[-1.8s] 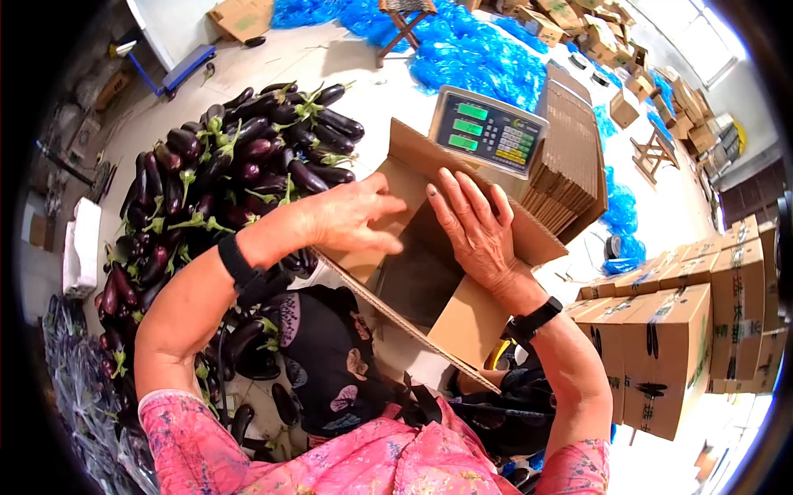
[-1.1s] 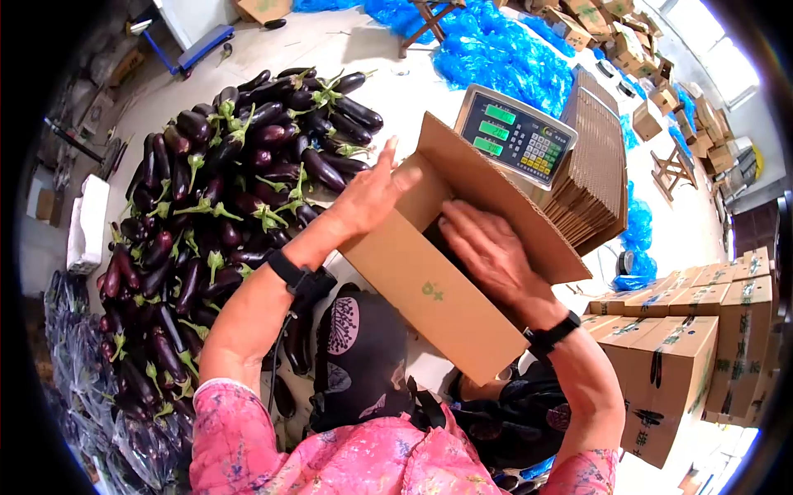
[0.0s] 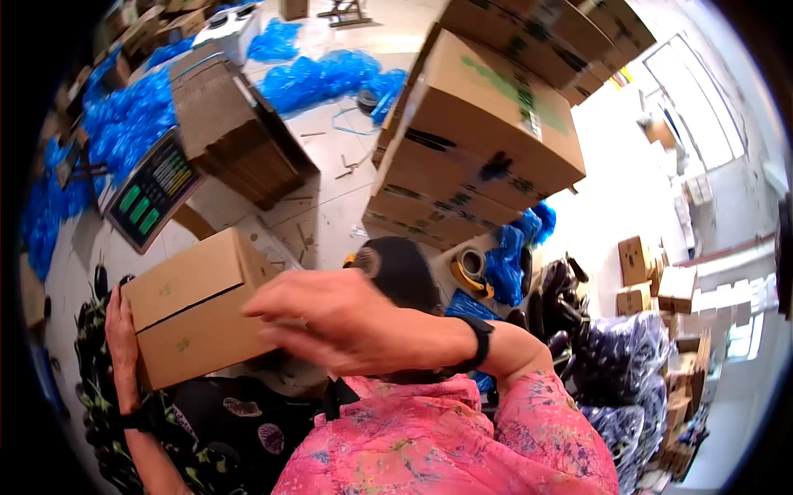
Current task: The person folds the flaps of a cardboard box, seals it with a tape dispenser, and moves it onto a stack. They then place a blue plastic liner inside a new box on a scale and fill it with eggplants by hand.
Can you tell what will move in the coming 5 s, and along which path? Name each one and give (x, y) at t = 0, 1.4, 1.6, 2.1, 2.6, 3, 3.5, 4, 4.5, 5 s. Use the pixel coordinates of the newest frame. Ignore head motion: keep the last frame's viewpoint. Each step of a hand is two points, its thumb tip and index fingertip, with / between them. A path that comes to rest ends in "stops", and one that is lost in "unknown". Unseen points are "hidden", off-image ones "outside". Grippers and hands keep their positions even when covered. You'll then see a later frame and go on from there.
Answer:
long purple eggplant: hidden (531, 260) (531, 260) (531, 260) (531, 260) (525, 265) (528, 259) (535, 244) (480, 263) (585, 304)
bundle of blue plastic bags: (504, 264) (504, 264) (504, 260) (467, 343) (478, 336) stops
left hand: (123, 299)/(116, 285) (116, 235)/(115, 226) (114, 229)/(115, 222) (116, 242)/(118, 235) (123, 244)/(124, 237) (113, 253)/(116, 245) (309, 162)/(319, 145) (544, 274)/(519, 244) (494, 260)/(468, 232) (505, 242)/(502, 229)
right hand: (271, 337)/(259, 313) (523, 281)/(539, 280) (502, 281)/(516, 257) (451, 387)/(451, 384) (515, 294)/(525, 281) (509, 285)/(521, 292) (516, 294)/(499, 285) (530, 319)/(485, 290) (514, 313)/(449, 292) (572, 312)/(566, 303)

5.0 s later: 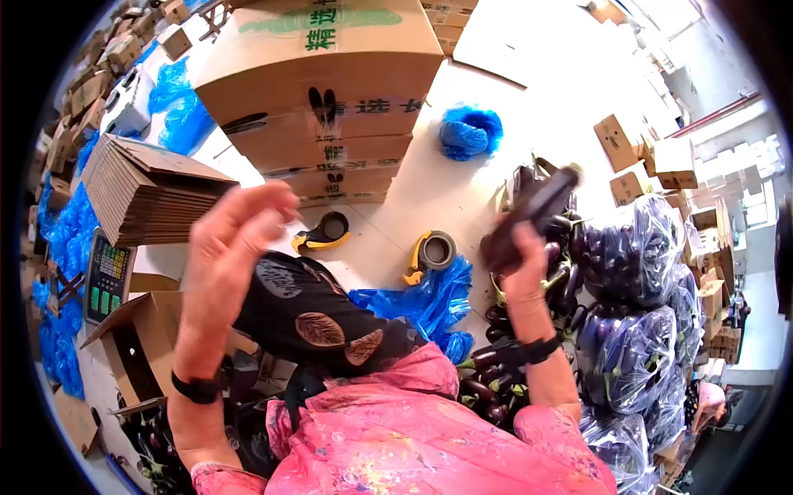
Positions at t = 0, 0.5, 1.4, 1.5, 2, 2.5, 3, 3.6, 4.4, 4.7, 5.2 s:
empty cardboard box with flaps: (146, 346) (146, 346) (146, 346) (146, 346) (146, 346) (146, 346) (146, 346) (146, 346) (160, 370) (165, 371) (168, 378)
stack of sealed cardboard boxes: (322, 99) (322, 99) (347, 87) (368, 83) (447, 82) (445, 75) (411, 87) stops
left hand: (272, 213)/(286, 192) (201, 155)/(221, 162) (290, 184)/(294, 181) (298, 178)/(303, 174) (371, 130)/(374, 136) (369, 127)/(373, 133) (228, 223)/(240, 212) (108, 431)/(101, 421) (115, 406)/(119, 390) (114, 381)/(120, 368) (115, 381)/(124, 370)
right hand: (520, 232)/(509, 223) (417, 167)/(411, 168) (412, 180)/(409, 168) (420, 181)/(419, 167) (503, 169)/(485, 164) (501, 152)/(492, 148) (455, 195)/(457, 194) (124, 281)/(126, 265) (161, 390)/(132, 365) (162, 393)/(137, 368) (165, 398)/(139, 378)

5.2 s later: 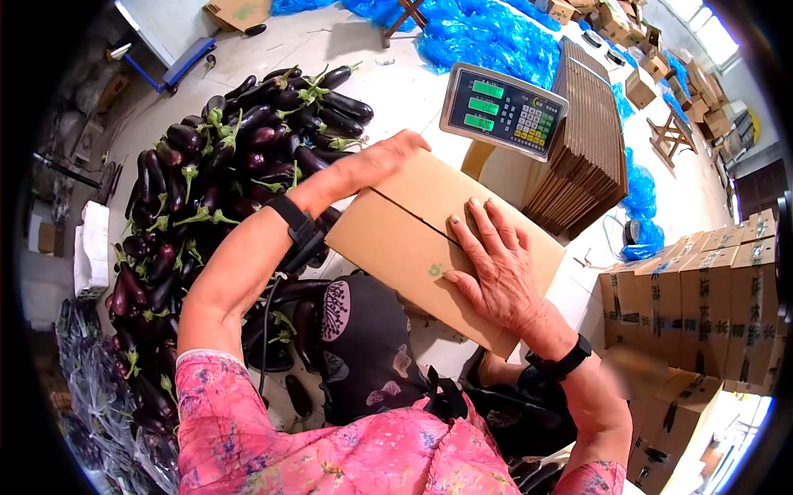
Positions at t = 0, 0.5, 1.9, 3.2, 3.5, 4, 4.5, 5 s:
yellow tape dispenser: (537, 341) (537, 341) (629, 312) (502, 200) (512, 200) (522, 196) (489, 203) (507, 224)
left hand: (423, 145)/(429, 154) (403, 162)/(411, 154) (425, 145)/(426, 146) (448, 154)/(466, 184) (466, 203)/(480, 192) (487, 178)/(476, 172) (424, 164)/(429, 185) (329, 146)/(330, 162)
right hand: (449, 276)/(461, 221) (539, 260)/(542, 227) (648, 319)/(634, 314) (485, 237)/(524, 198) (492, 234)/(530, 195) (500, 228)/(538, 196) (472, 250)/(512, 194) (505, 259)/(533, 210)

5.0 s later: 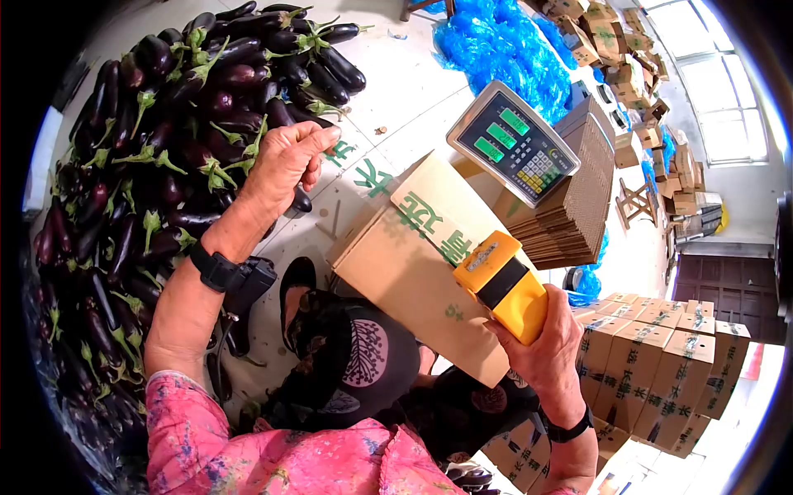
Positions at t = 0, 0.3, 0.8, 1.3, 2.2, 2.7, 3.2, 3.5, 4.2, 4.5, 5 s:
empty cardboard box with flaps: (428, 266) (428, 266) (428, 266) (428, 266) (428, 266) (421, 259) (410, 249) (418, 256) (428, 266) (443, 277) (478, 299)
yellow tape dispenser: (503, 287) (517, 284) (520, 287) (508, 288) (496, 286) (490, 278) (490, 280) (491, 279) (488, 276) (505, 301) (538, 366)
left hand: (333, 130)/(327, 151) (356, 115)/(359, 127) (394, 131)/(401, 145) (338, 114)/(338, 122) (334, 132)/(337, 143) (375, 190)/(369, 193) (377, 154)/(378, 152) (400, 171)/(413, 178) (467, 183)/(453, 156) (455, 183)/(452, 155) (473, 193)/(472, 170)
right hand: (495, 324)/(539, 288) (501, 315)/(542, 285) (497, 316)/(542, 286) (495, 319)/(537, 285) (489, 319)/(528, 285) (483, 313)/(521, 279) (481, 307)/(519, 276) (483, 307)/(520, 278) (490, 313)/(529, 296) (506, 339)/(545, 316) (533, 388)/(560, 370)

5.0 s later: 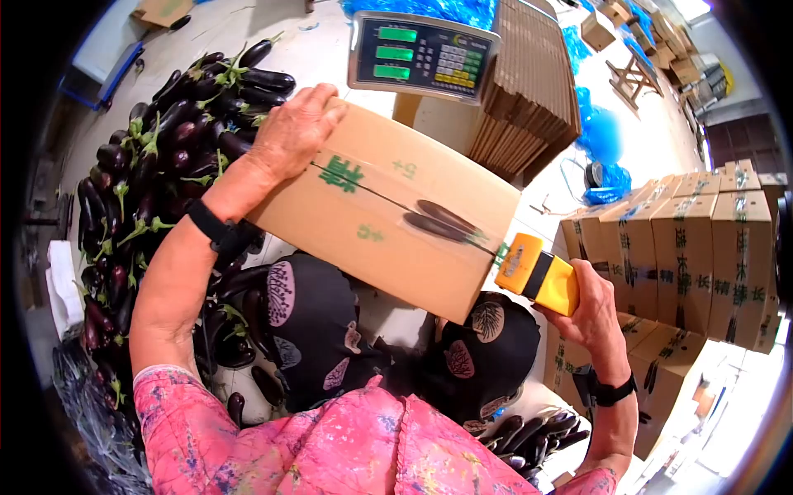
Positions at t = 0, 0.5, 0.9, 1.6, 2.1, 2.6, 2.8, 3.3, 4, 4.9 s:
empty cardboard box with flaps: (384, 210) (402, 211) (403, 216) (394, 214) (397, 213) (380, 214) (366, 215) (426, 226) (400, 236) (378, 229)
yellow tape dispenser: (537, 275) (495, 270) (496, 283) (458, 243) (507, 290) (507, 299) stops
left hand: (343, 114)/(340, 96) (344, 106)/(338, 94) (350, 108)/(345, 97) (343, 106)/(338, 95) (349, 102)/(341, 96) (341, 95)/(337, 89) (300, 95)/(300, 100) (255, 124)/(267, 130) (340, 172)/(332, 162) (307, 185)/(316, 188)
right hand: (538, 304)/(567, 272) (498, 284)/(523, 254) (499, 302)/(522, 287) (482, 248)/(484, 239) (509, 279)/(525, 281) (455, 237)/(451, 247) (458, 227)/(455, 228) (592, 227)/(572, 188) (460, 203)/(484, 191) (468, 229)/(484, 221)

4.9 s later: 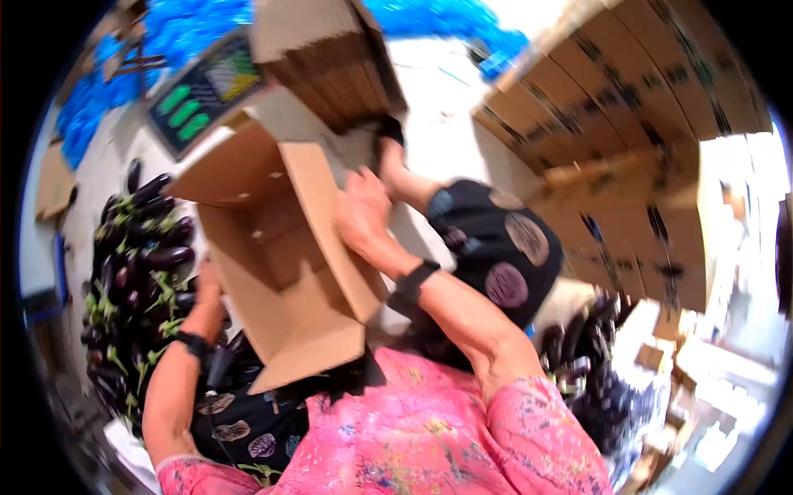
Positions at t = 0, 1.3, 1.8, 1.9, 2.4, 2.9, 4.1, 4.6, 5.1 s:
empty cardboard box with flaps: (283, 247) (325, 251) stops
yellow tape dispenser with gray roll: hidden (531, 315) (547, 280) (555, 270) (555, 280) (555, 280) (533, 276) (543, 280) (577, 260)
blue plastic liner bag: hidden hidden (508, 309) (508, 309) (509, 311) (551, 332) (539, 357) (466, 381) (507, 401)
left hand: (214, 253)/(224, 249) (192, 204)/(196, 186) (196, 226)/(200, 211) (198, 230)/(202, 214) (267, 267)/(278, 250) (506, 392)/(530, 357) (469, 417)/(471, 411) (349, 409)/(358, 406) (200, 403)/(193, 368)
right hand: (334, 199)/(349, 179) (525, 330)/(532, 322) (527, 286)/(535, 286) (532, 277)/(542, 278) (471, 350)/(468, 348) (520, 341)/(513, 343) (540, 293)/(541, 298) (543, 309)/(552, 299) (578, 328)/(597, 311)

